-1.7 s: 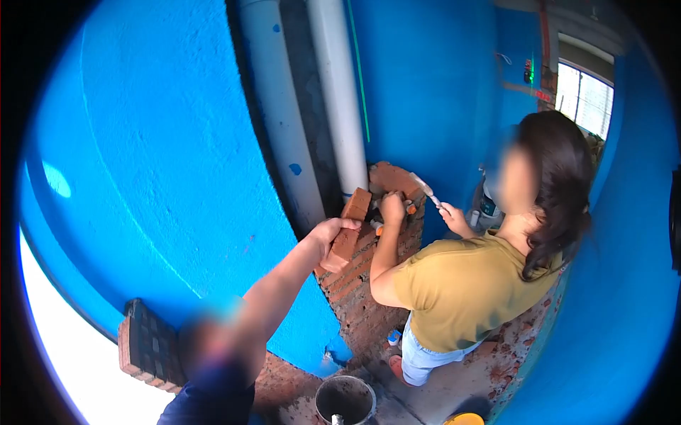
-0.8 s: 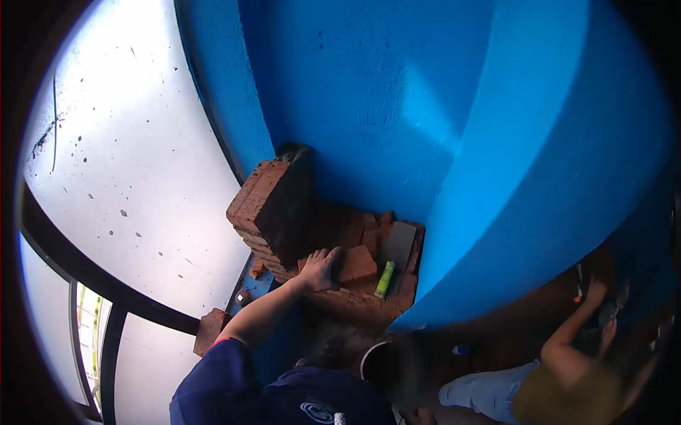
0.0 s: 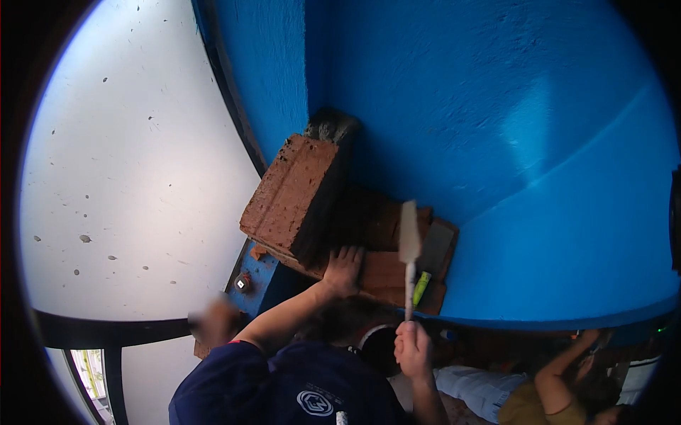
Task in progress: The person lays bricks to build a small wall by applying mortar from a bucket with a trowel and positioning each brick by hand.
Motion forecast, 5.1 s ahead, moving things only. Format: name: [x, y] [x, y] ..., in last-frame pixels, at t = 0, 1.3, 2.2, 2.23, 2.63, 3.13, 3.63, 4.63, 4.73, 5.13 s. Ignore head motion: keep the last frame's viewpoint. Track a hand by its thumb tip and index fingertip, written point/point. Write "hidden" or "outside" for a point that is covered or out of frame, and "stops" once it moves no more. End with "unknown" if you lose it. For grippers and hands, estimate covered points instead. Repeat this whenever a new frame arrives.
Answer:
large red brick: [379, 271] [363, 284] stops
broken red brick piece: hidden hidden [350, 100] [349, 100] [394, 183] [432, 321] [390, 295] [389, 252] [378, 251] [401, 242]
metal brick cleaver: [410, 255] [433, 324] [407, 322] [406, 323] [425, 327] [485, 267] [450, 258] [446, 256] [462, 240] [433, 254]
left hand: [359, 284]/[360, 247] [407, 287]/[412, 245] [357, 58]/[362, 85] [357, 59]/[361, 86] [393, 141]/[414, 151] [411, 304]/[433, 308] [386, 297]/[389, 272] [389, 246]/[385, 235] [383, 244]/[380, 237] [398, 237]/[394, 226]
right hand: [410, 325]/[399, 338] [412, 376]/[401, 388] [394, 370]/[388, 368] [394, 371]/[387, 368] [406, 375]/[400, 373] [422, 348]/[444, 317] [424, 333]/[425, 324] [434, 314]/[427, 318] [454, 314]/[442, 323] [425, 301]/[425, 309]

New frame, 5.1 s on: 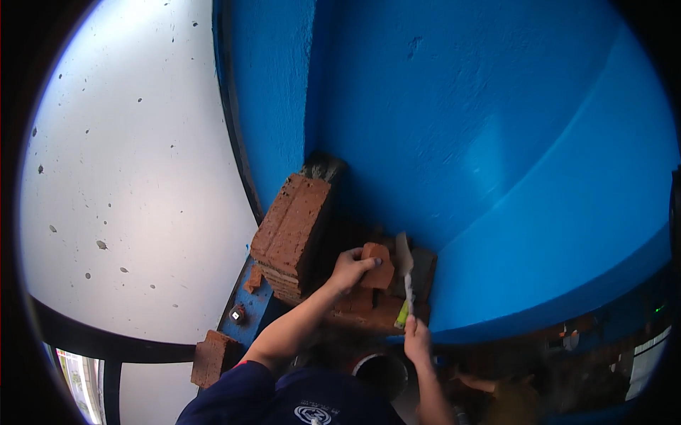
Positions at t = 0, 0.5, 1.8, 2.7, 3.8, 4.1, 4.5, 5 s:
broken red brick piece: [377, 266] [377, 283] [376, 274] [377, 278] [311, 153] [305, 166] [309, 170] [315, 174]
metal brick cleaver: [406, 274] [426, 248] [396, 271] [447, 264] [407, 243] [399, 278] [385, 268] [387, 212]
left hand: [374, 260]/[369, 253] [367, 289]/[372, 265] [374, 278]/[372, 270] [373, 286]/[374, 265] [294, 167]/[292, 150] [290, 171]/[291, 160] [291, 174]/[293, 167] [279, 171]/[282, 176]
right hand: [405, 315]/[407, 325] [394, 311]/[393, 302] [412, 332]/[418, 328] [421, 322]/[421, 320] [385, 303]/[374, 311] [385, 327]/[374, 335] [376, 316]/[370, 323] [407, 265]/[401, 267]

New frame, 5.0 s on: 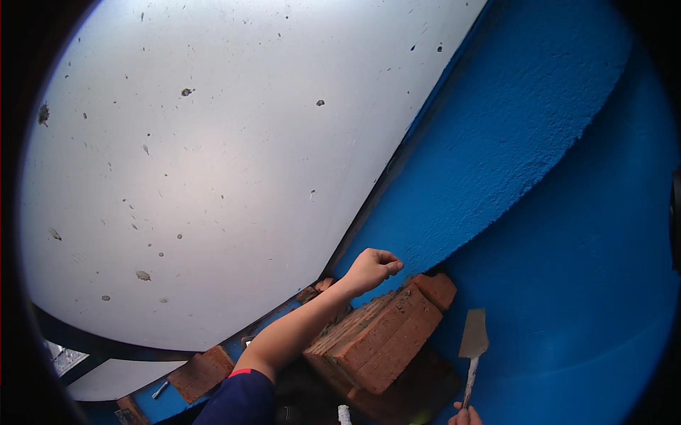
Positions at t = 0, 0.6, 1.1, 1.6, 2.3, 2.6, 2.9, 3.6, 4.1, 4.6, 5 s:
broken red brick piece: [435, 289] [436, 290] [433, 288] [429, 286] [434, 284] [434, 281] [432, 282] [452, 301] stops
metal brick cleaver: [473, 357] [451, 357] [470, 322] [477, 319] [463, 324] [436, 333] [412, 322] [468, 316] outside outside outside
small brick chip: hidden hidden hidden hidden hidden hidden hidden hidden [416, 380] [488, 365] [467, 274]
left hand: [403, 264]/[400, 267] [419, 274]/[417, 269] [417, 275]/[411, 269] [414, 272]/[410, 265] [421, 276]/[421, 272] [421, 272]/[419, 267] [416, 271]/[418, 267] [445, 324]/[448, 307] [420, 386]/[414, 377] [480, 371]/[489, 357] [458, 278]/[481, 266]
right hand: [465, 410]/[455, 406] [448, 413]/[439, 405] [461, 401]/[465, 380] [478, 377]/[482, 356] [458, 375]/[458, 356] [414, 375]/[402, 369] [379, 362]/[370, 357] [442, 366]/[434, 371] outside outside outside

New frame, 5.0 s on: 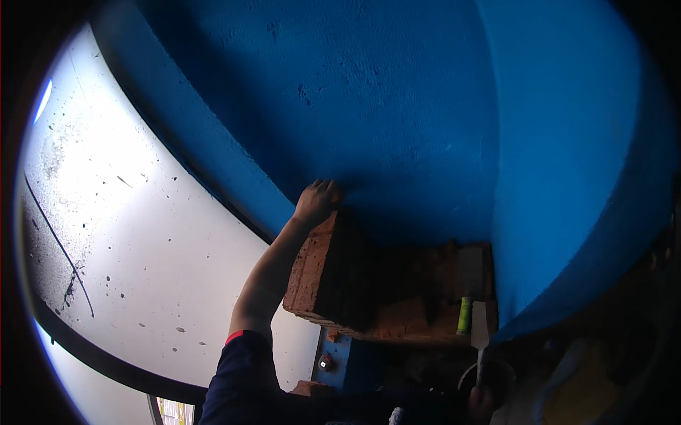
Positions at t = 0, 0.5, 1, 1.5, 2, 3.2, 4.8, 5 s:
metal brick cleaver: [480, 347] [484, 353] [477, 351] [434, 306] [375, 251] [395, 297] [393, 419] [396, 423]
green-handled trowel: [468, 287] [468, 287] [468, 287] [468, 287] [468, 287] [468, 287] [496, 388] [498, 380]
left hand: [338, 201]/[337, 179] [337, 199]/[345, 187] [333, 206]/[337, 203] [332, 203]/[336, 200] [337, 219]/[338, 203] [376, 352]/[390, 329] outside outside
right hand: [476, 389]/[479, 383] [473, 396]/[479, 391] [471, 392]/[470, 395] [440, 347]/[437, 359] [370, 288]/[374, 283] [393, 364]/[400, 356] [493, 398]/[499, 402] [497, 389]/[501, 390]

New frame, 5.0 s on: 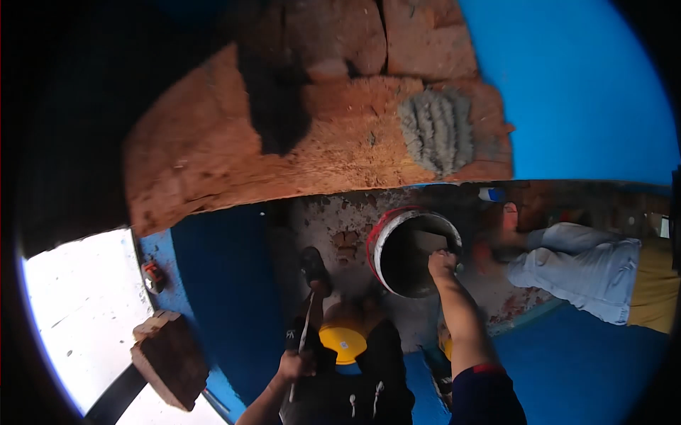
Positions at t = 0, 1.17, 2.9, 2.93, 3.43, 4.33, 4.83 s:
metal brick cleaver: [304, 335] [301, 311] hidden hidden hidden hidden hidden
green-handled trowel: [431, 244] [411, 250] hidden hidden hidden hidden hidden
left hand: [311, 358]/[308, 358] [308, 339]/[310, 344] unknown
right hand: [431, 258]/[436, 258] [405, 256]/[414, 259] unknown

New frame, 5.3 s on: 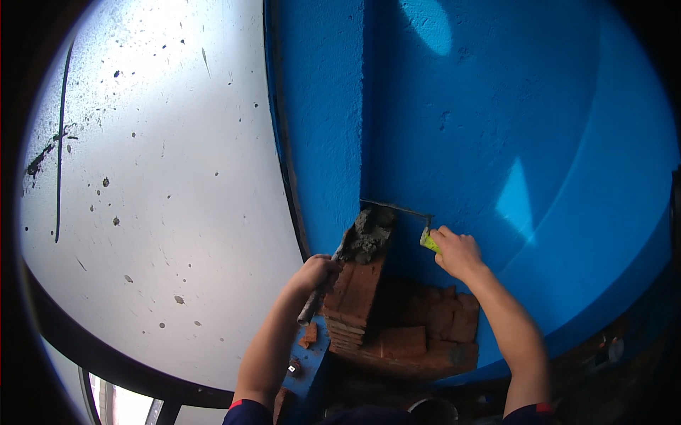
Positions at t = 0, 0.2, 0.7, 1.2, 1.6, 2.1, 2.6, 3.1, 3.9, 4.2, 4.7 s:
metal brick cleaver: [336, 257] [336, 257] [329, 268] [331, 274] [328, 274] [326, 284] [324, 261] [342, 250] [331, 281] [320, 281] [323, 284]
green-handled trowel: [410, 214] [407, 220] [398, 262] [418, 265] [401, 272] [400, 278] [393, 253] [403, 224] [424, 240] [402, 260] [388, 310]
left hand: [339, 265]/[340, 269] [338, 263]/[339, 270] [330, 279]/[335, 279] [331, 288]/[335, 285] [328, 289]/[333, 287] [326, 299]/[330, 295] [327, 270]/[331, 270] [345, 261]/[342, 268] [326, 304]/[330, 300] [315, 301]/[322, 295] [320, 304]/[326, 299]
right hand: [441, 253]/[436, 236] [441, 254]/[434, 240] [442, 296]/[433, 279] [411, 315]/[420, 296] [408, 337]/[417, 314] [432, 327]/[427, 303] [426, 274]/[427, 261] [431, 220]/[440, 229] [454, 257]/[448, 270] [422, 273]/[408, 284] [426, 325]/[416, 337]

